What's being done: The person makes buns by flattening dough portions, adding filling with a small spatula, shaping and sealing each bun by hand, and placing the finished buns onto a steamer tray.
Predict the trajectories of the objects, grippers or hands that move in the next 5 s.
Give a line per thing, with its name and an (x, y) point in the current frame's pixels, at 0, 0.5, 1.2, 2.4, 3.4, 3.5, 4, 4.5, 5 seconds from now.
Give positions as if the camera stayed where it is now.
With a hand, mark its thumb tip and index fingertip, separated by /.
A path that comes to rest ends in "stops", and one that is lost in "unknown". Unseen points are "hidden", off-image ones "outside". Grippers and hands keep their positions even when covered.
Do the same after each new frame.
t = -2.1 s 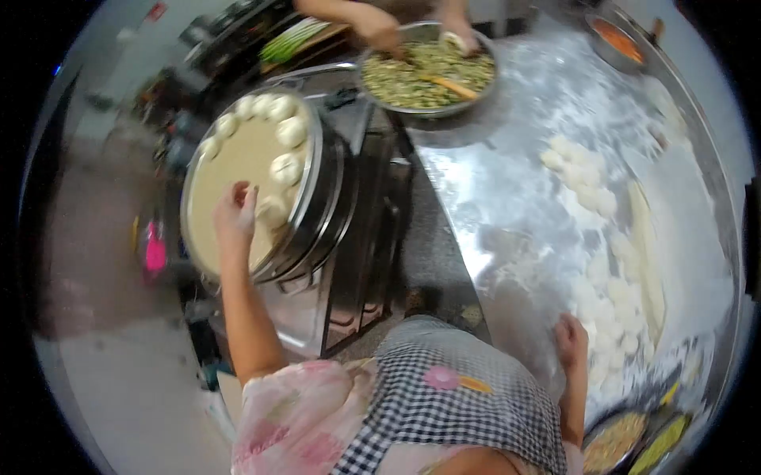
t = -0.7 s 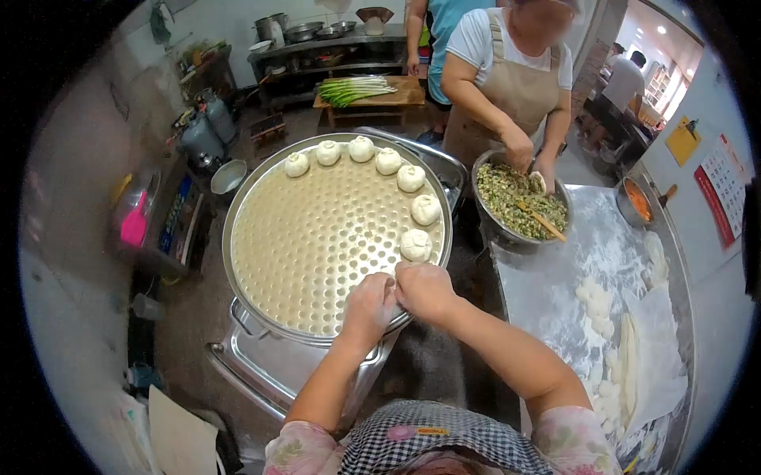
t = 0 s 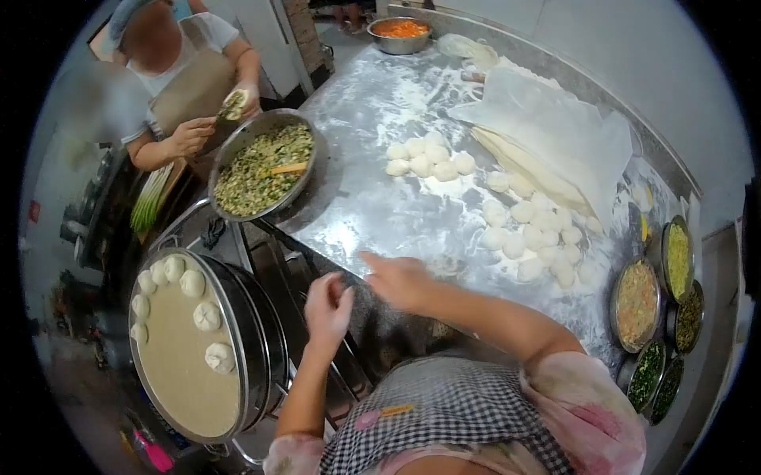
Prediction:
white dough bun: (445, 171) (469, 157) hidden (412, 216) (370, 254) (358, 242) (254, 224) (184, 186) (184, 174)
small orange spatula: (287, 170) (287, 170) (287, 170) (287, 170) (287, 170) (287, 170) (287, 170) (275, 164) (272, 132)
left hand: (347, 291)/(336, 277) (460, 175)/(450, 162) (436, 246)/(443, 230) (411, 234)/(403, 232) (394, 245)/(404, 242) (381, 231)/(391, 229) (308, 229)/(301, 215) (228, 185)/(221, 184) (225, 178)/(214, 178)
right hand: (368, 284)/(366, 259) (537, 286)/(532, 276) (514, 270)/(507, 263) (436, 230)/(434, 227) (410, 230)/(402, 219) (410, 222)/(402, 209) (290, 182)/(277, 170) (272, 156)/(276, 156) (273, 124)/(274, 127)

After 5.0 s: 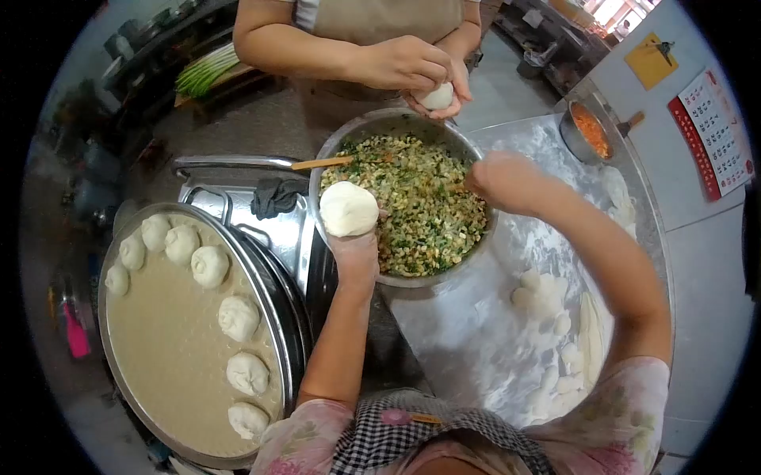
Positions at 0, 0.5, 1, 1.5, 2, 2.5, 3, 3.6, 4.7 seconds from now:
white dough bun: (348, 209) (354, 218) (364, 202) (409, 174) (426, 187) (423, 182) (427, 182) (423, 192) (427, 208)
small orange spatula: (466, 185) (462, 184) (458, 183) (456, 180) (446, 206) (444, 202) (451, 195) (448, 206) (467, 192)
left hand: (374, 207)/(353, 187) (377, 212)/(355, 196) (392, 201)/(375, 184) (430, 187)/(420, 171) (437, 195)/(422, 182) (436, 190)/(417, 170) (431, 193)/(421, 169) (429, 205)/(418, 175) (445, 219)/(427, 184)
right hand: (487, 192)/(483, 193) (479, 204)/(478, 206) (477, 207)/(475, 205) (490, 201)/(487, 199) (473, 225)/(463, 218) (476, 215)/(467, 210) (490, 211)/(472, 193) (475, 221)/(467, 221) (475, 241)/(467, 223)

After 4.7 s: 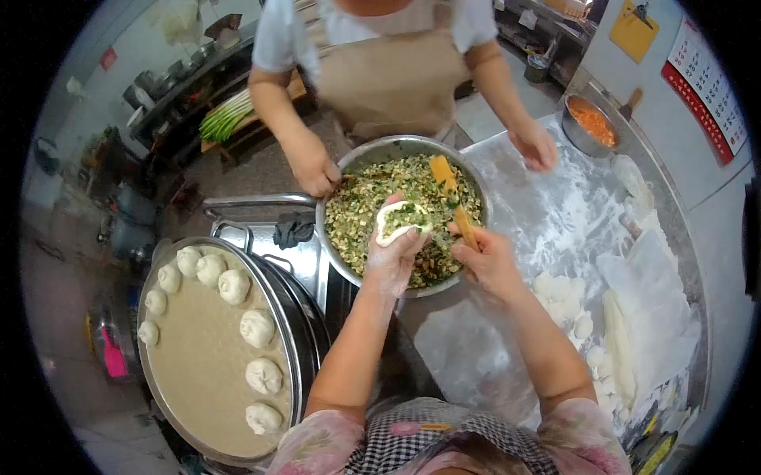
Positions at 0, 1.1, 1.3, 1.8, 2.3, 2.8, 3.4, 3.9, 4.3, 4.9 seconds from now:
white dough bun: (403, 222) (406, 258) (426, 293) (462, 408) (439, 448) outside outside (239, 438) stops
white dough bun: hidden hidden hidden hidden hidden hidden hidden hidden outside (573, 426)
small orange spatula: (455, 204) (455, 231) stops
left hand: (418, 229)/(403, 201) (418, 273)/(413, 244) (447, 325)/(430, 265) (491, 426)/(494, 405) (442, 463)/(452, 452) outside outside outside outside (558, 420)/(565, 411)
right hand: (454, 247)/(447, 232) (436, 277)/(429, 246) (448, 316)/(443, 283) (488, 440)/(474, 436) (467, 443)/(451, 439) outside outside (239, 459)/(235, 443) outside (545, 471)/(547, 464)

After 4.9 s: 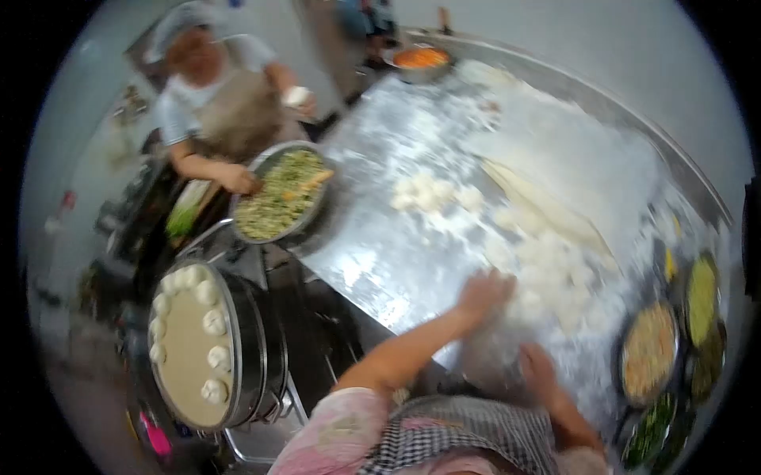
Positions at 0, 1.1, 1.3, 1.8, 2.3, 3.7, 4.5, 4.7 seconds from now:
white dough bun: (502, 283) hidden hidden hidden hidden (231, 235) (257, 185) (270, 185)
small orange spatula: (309, 184) (309, 184) (309, 184) (309, 184) (309, 184) (299, 190) (310, 166) (317, 172)
left hand: (498, 292)/(501, 280) (454, 317)/(448, 284) (462, 307)/(454, 271) (455, 306)/(461, 287) (471, 290)/(470, 257) (264, 227)/(261, 227) (281, 187)/(275, 184) (288, 191)/(286, 188)

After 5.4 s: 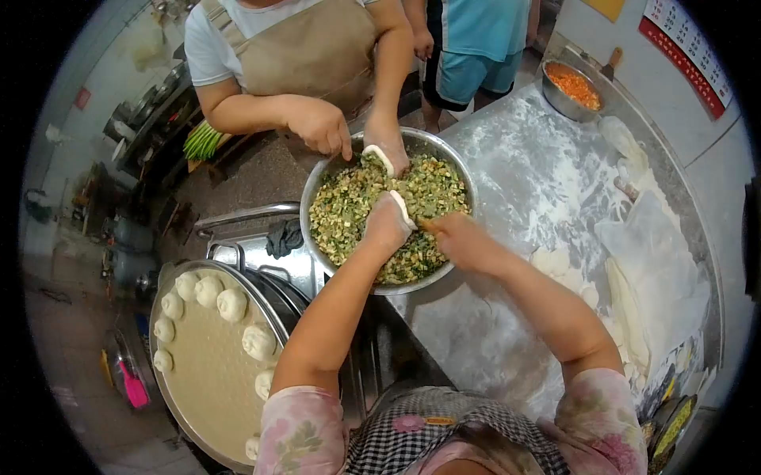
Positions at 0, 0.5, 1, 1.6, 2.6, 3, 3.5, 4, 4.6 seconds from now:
white dough bun: (403, 210) (397, 208) (398, 210) (377, 208) (397, 216) (377, 237) (452, 384) (461, 461) outside
small orange spatula: (427, 224) (422, 227) (425, 226) (429, 209) (429, 217) (426, 208) (453, 211) stops
left hand: (408, 219)/(394, 204) (403, 216)/(386, 195) (407, 224)/(390, 197) (398, 211)/(382, 191) (417, 240)/(414, 200) (390, 253)/(385, 217) (484, 400)/(464, 338) (484, 467)/(480, 450) outside/(375, 464)
right hand: (444, 234)/(427, 224) (439, 233)/(423, 228) (441, 239)/(432, 235) (464, 233)/(451, 224) (478, 225)/(444, 213) (434, 245)/(421, 221) (476, 386)/(465, 372) (508, 474)/outside (379, 474)/(373, 463)

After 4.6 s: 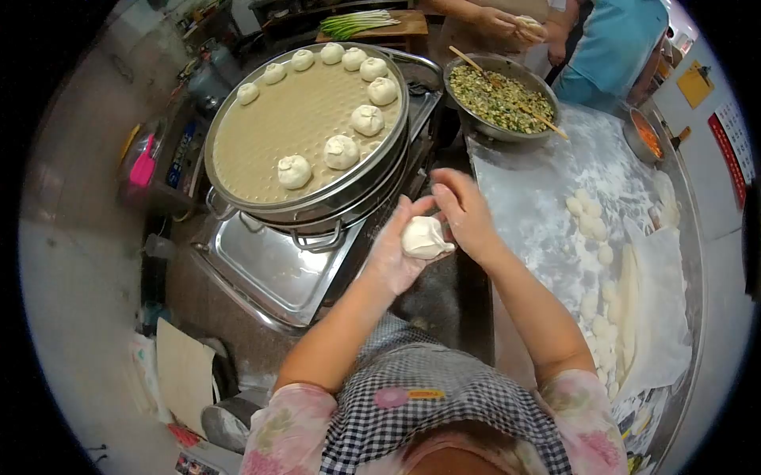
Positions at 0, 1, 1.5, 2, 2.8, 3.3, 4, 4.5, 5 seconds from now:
white dough bun: (424, 237) (230, 175) (247, 179) (256, 179) stops
white dough bun: hidden hidden hidden (596, 285) (621, 317) (607, 296) (583, 263) (544, 127) (510, 49)
small orange spatula: (541, 119) (541, 119) (541, 119) (541, 119) (541, 119) (541, 119) (541, 119) (539, 120) (512, 120)
left hand: (400, 198)/(430, 197) (195, 179)/(216, 164) (237, 181)/(234, 169) (246, 167)/(244, 167) (592, 315)/(601, 307) (558, 308)/(573, 279) (561, 270)/(553, 262) (536, 167)/(536, 161) (513, 80)/(507, 74)
right hand: (442, 187)/(435, 187) (230, 160)/(238, 158) (255, 168)/(254, 155) (415, 253)/(414, 239) (557, 387)/(556, 378) (560, 359)/(558, 350) (572, 291)/(567, 290) (560, 139)/(561, 124) (528, 110)/(525, 111)

